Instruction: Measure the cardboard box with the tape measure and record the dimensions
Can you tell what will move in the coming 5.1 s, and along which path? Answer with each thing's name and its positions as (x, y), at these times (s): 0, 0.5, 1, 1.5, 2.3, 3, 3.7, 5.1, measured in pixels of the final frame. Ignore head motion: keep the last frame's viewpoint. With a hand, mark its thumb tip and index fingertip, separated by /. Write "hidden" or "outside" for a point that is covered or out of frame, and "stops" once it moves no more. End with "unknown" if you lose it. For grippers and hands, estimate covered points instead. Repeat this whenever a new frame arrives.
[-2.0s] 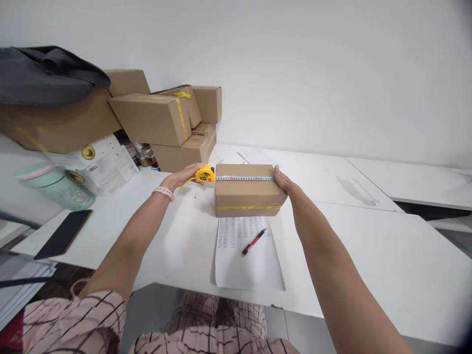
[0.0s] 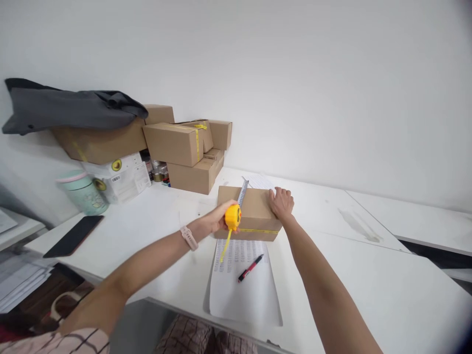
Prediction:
yellow tape measure: (233, 217) (253, 233) (257, 240) (210, 227) (239, 255) (249, 268) (250, 265) (211, 282)
cardboard box with yellow tape stripe: (249, 212) (249, 212) (249, 212) (244, 211) (244, 202) (243, 203) (243, 202) (235, 210)
left hand: (240, 202)/(241, 215) (255, 215)/(255, 225) (262, 223)/(261, 232) (215, 217)/(213, 217) (246, 244)/(243, 243) (255, 256)/(252, 256) (257, 257)/(253, 255) (214, 292)/(216, 268)
right hand: (271, 190)/(274, 190) (253, 187)/(251, 188) (249, 189)/(247, 188) (279, 201)/(272, 203) (264, 178)/(264, 191) (254, 181)/(262, 192) (255, 179)/(263, 191) (257, 212)/(257, 211)

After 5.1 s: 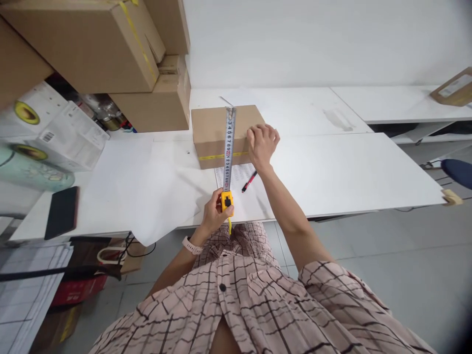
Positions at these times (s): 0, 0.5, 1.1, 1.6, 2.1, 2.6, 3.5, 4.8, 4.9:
yellow tape measure: (226, 202) (235, 206) (230, 159) (226, 119) (232, 119) (235, 117) (230, 119) stops
cardboard box with yellow tape stripe: (227, 136) (237, 130) stops
red and black pen: (250, 180) (250, 180) (248, 178) (259, 172) (268, 179) (272, 182) (266, 173) (265, 176) (266, 178)
left hand: (232, 206)/(226, 191) (242, 215)/(235, 192) (238, 168)/(219, 137) (228, 133)/(226, 111) (233, 129)/(231, 108) (233, 128)/(233, 105) (241, 189)/(238, 161) (237, 191)/(243, 185) (238, 192)/(244, 186)
right hand: (254, 128)/(251, 128) (298, 139)/(279, 156) (244, 178)/(253, 173) (261, 183)/(256, 179) (264, 188)/(265, 183) (269, 183)/(266, 175) (249, 162)/(250, 170) (244, 173)/(251, 177) (244, 174)/(250, 178)

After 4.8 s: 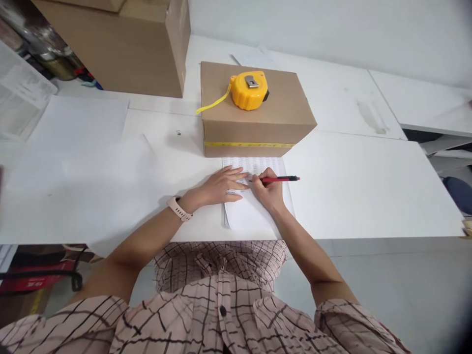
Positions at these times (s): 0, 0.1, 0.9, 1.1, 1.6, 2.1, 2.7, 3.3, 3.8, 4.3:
red and black pen: (276, 179) (276, 181) (274, 181) (275, 181) (276, 180) (276, 180) (277, 178) (279, 178) (277, 179) (263, 185)
left hand: (240, 197)/(248, 189) (240, 198)/(249, 191) (239, 200)/(248, 192) (239, 200)/(248, 192) (240, 200)/(249, 192) (240, 200)/(250, 191) (240, 201)/(250, 191) (240, 201)/(250, 191) (240, 201)/(250, 192) (242, 170)/(247, 170)
right hand: (253, 176)/(261, 183) (252, 177)/(260, 184) (253, 177)/(261, 185) (253, 176)/(261, 184) (253, 177)/(262, 184) (254, 176)/(263, 184) (256, 175)/(263, 183) (256, 175)/(264, 182) (257, 175)/(264, 182) (278, 182)/(269, 170)

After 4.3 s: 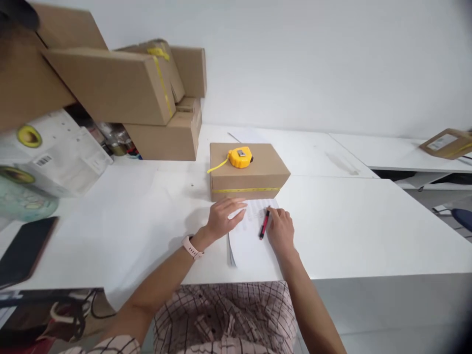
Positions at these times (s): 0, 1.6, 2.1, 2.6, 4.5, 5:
yellow tape measure: (240, 157) (194, 154) (198, 153) (248, 223) (213, 192) (214, 162)
cardboard box with yellow tape stripe: (247, 171) (247, 171) (247, 171) (247, 171) (247, 171) (247, 159)
left hand: (243, 210)/(247, 210) (196, 144)/(196, 149) (201, 143)/(200, 148) (256, 217)/(255, 217) (222, 190)/(212, 182) (225, 158)/(214, 152)
right hand: (277, 221)/(267, 211) (274, 156)/(276, 158) (275, 156)/(279, 163) (252, 138)/(251, 146) (299, 153)/(285, 153) (273, 134)/(270, 142)

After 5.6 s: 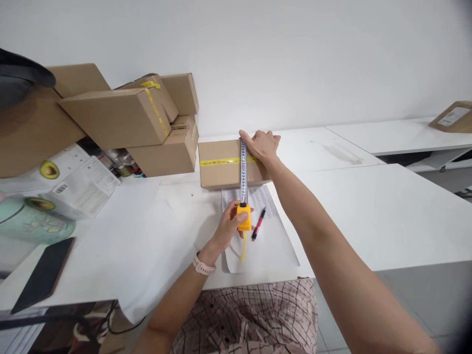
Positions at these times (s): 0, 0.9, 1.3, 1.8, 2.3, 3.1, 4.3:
yellow tape measure: (243, 217) (233, 247) (240, 265) (240, 267) (240, 268) (244, 277) (251, 260)
cardboard box with yellow tape stripe: (235, 162) (234, 164) (234, 177) (237, 174) stops
left hand: (248, 212)/(245, 207) (242, 261)/(235, 232) (246, 285)/(242, 250) (248, 289)/(244, 248) (247, 291)/(234, 233) (251, 301)/(253, 261) (250, 279)/(256, 250)
right hand: (241, 131)/(250, 143) (249, 131)/(252, 138) (253, 167)/(255, 168) (275, 171)/(268, 184) (254, 219)/(260, 219) (260, 234)/(265, 232) (249, 220)/(254, 223)

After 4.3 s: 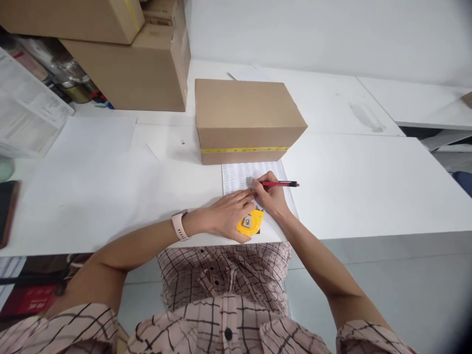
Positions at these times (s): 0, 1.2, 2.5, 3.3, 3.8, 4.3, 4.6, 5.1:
yellow tape measure: (250, 221) (252, 220) (250, 219) (251, 219) (251, 218) (239, 196) (236, 196) (171, 97)
red and black pen: (276, 184) (273, 180) (275, 178) (274, 178) (279, 178) (259, 174) (274, 193) (274, 193)
left hand: (248, 239)/(256, 212) (251, 236)/(258, 208) (252, 234)/(256, 207) (252, 233)/(256, 208) (251, 233)/(257, 207) (244, 210)/(244, 192) (244, 209)/(242, 194) (169, 82)/(180, 103)
right hand: (254, 181)/(260, 185) (254, 181)/(261, 187) (257, 180)/(263, 186) (257, 180)/(264, 186) (262, 176)/(268, 184) (259, 178)/(252, 185) (246, 179)/(251, 191) (312, 67)/(312, 90)

